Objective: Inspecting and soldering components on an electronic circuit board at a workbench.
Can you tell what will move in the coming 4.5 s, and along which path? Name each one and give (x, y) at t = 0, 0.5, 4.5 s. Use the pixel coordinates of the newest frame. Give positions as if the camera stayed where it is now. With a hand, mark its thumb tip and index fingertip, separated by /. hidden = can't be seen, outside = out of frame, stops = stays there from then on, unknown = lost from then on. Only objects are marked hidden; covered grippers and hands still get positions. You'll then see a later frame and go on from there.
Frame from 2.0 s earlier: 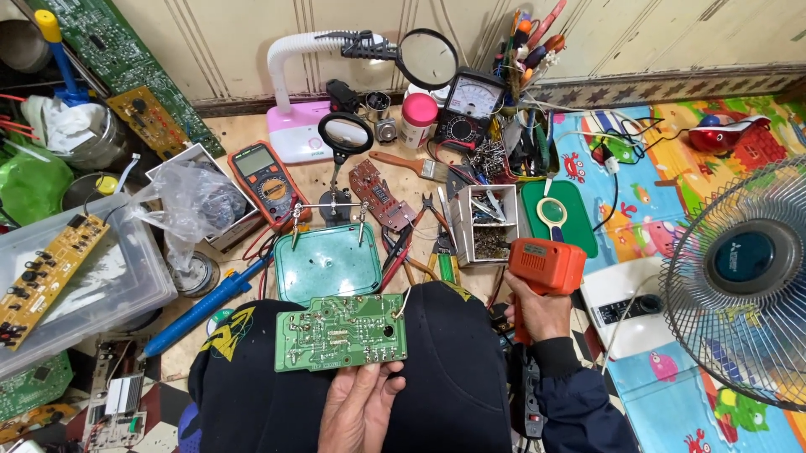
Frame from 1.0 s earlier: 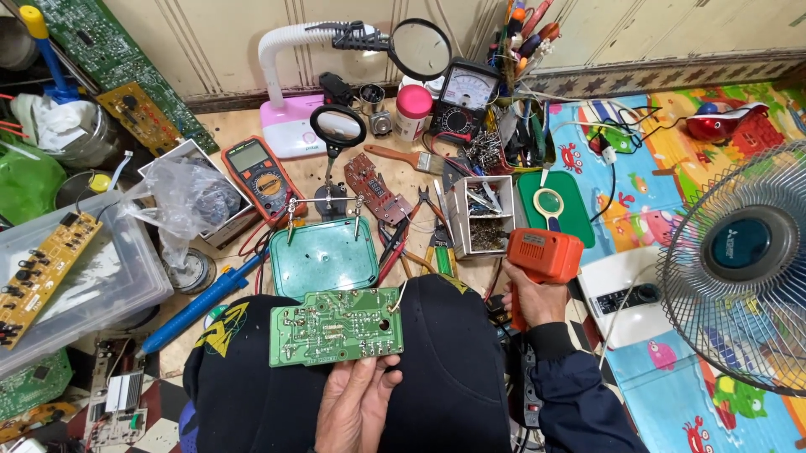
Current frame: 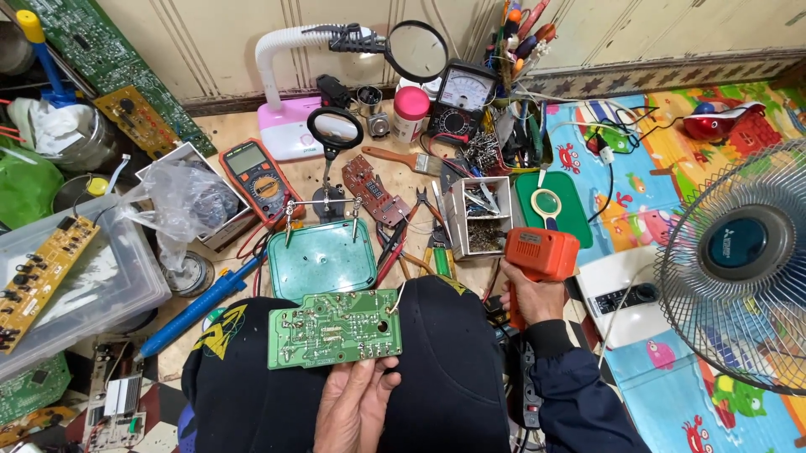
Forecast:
green circuit board with white wire: (335, 330) (340, 327) (353, 324)

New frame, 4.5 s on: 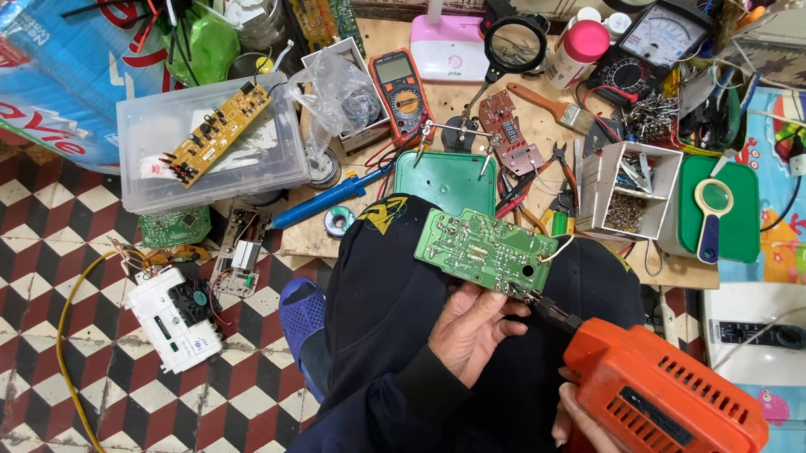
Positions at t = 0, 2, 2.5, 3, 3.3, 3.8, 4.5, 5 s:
left hand: (501, 295)/(511, 275) (497, 296)/(499, 292) stops

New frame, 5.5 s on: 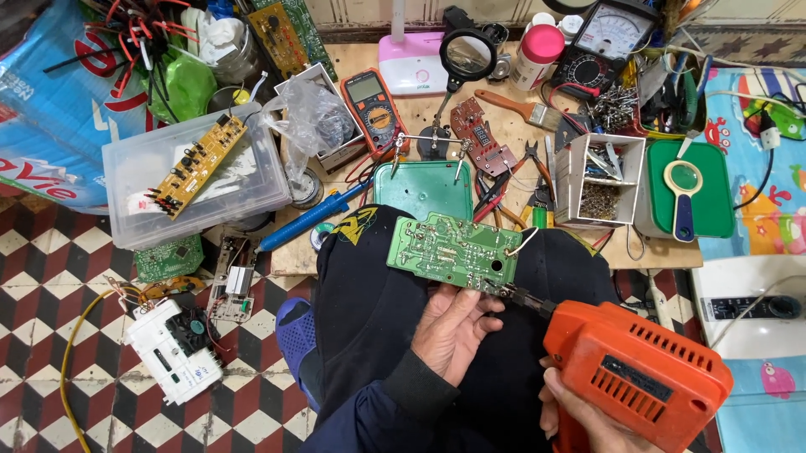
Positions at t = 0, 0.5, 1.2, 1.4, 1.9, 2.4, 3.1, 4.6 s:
right hand: (548, 369)/(542, 365) (542, 371)/(541, 367) (538, 381)/(593, 322) (539, 380)/(564, 341) (542, 370)/(544, 369) (544, 367)/(550, 369) (545, 373)/(548, 366) (540, 375)/(539, 375)

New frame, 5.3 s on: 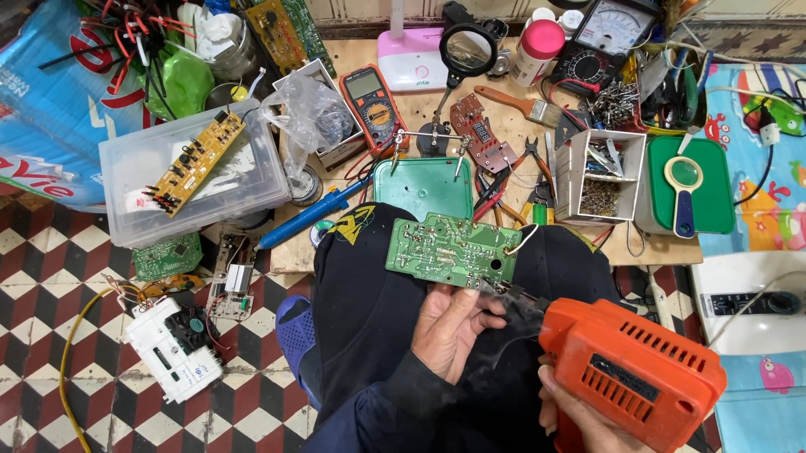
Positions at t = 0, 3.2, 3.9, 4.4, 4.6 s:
green circuit board with white wire: (453, 253) (434, 256) (443, 276) (448, 260) (451, 258)
orange soldering gun: (627, 371) (625, 160) stops
left hand: (473, 290)/(477, 279) (462, 293)/(465, 265) (474, 316)/(482, 283) (477, 297)/(487, 292) (478, 292)/(488, 282)
right hand: (543, 366)/(544, 368) (721, 304)/(708, 272) (494, 332)/(489, 227) (493, 304)/(485, 219) (492, 299)/(485, 217)

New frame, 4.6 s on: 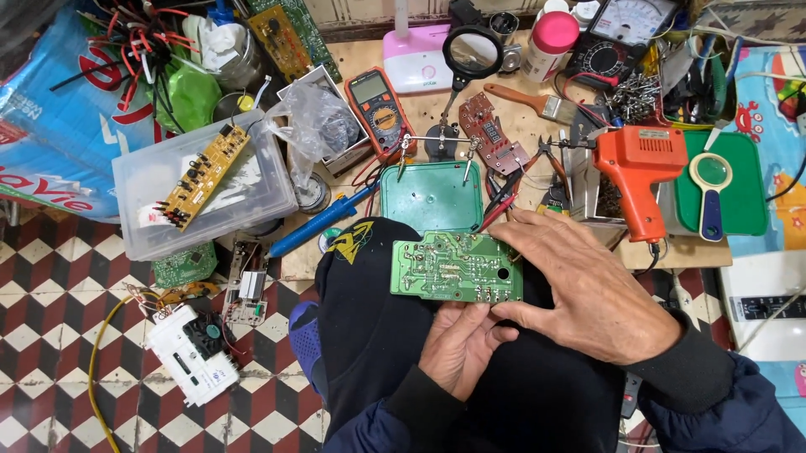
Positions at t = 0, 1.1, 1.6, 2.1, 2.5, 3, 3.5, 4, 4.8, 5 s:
orange soldering gun: (639, 160) (634, 162) (771, 233) (666, 393) (648, 390) (648, 388) stops
left hand: (485, 302)/(496, 291) (484, 296)/(490, 280) (482, 296)/(486, 278) (484, 296)/(486, 283) (483, 297)/(483, 294) (483, 295)/(484, 285) (483, 296)/(485, 283) stops
right hand: (498, 312)/(490, 227) (626, 190)/(611, 205) (709, 281)/(707, 255) (567, 387)/(572, 440) (560, 386)/(568, 433) (561, 384)/(565, 426) (561, 385)/(566, 433) (566, 383)/(562, 407) (563, 380)/(563, 414) (562, 388)/(565, 439)

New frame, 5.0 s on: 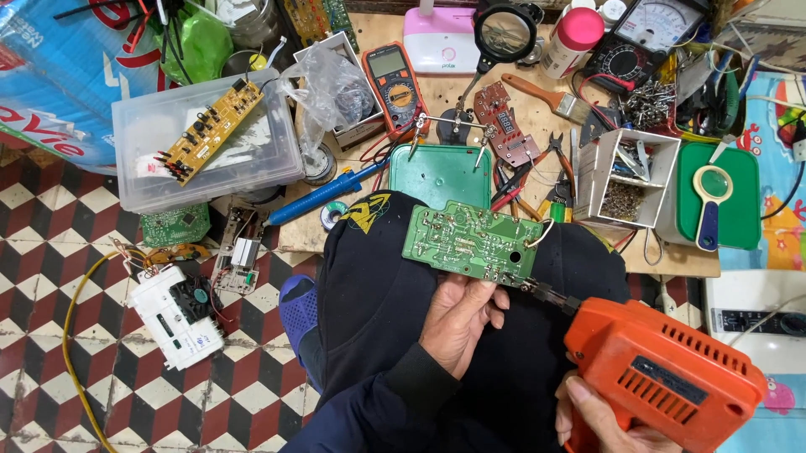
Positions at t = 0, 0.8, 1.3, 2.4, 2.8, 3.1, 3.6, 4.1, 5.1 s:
right hand: (568, 374)/(566, 424) (566, 368)/(567, 398) (566, 366)/(572, 380) (565, 365)/(560, 388) (565, 366)/(563, 385) (564, 369)/(562, 394) (565, 369)/(559, 390) (566, 366)/(566, 387) (565, 369)/(565, 401)

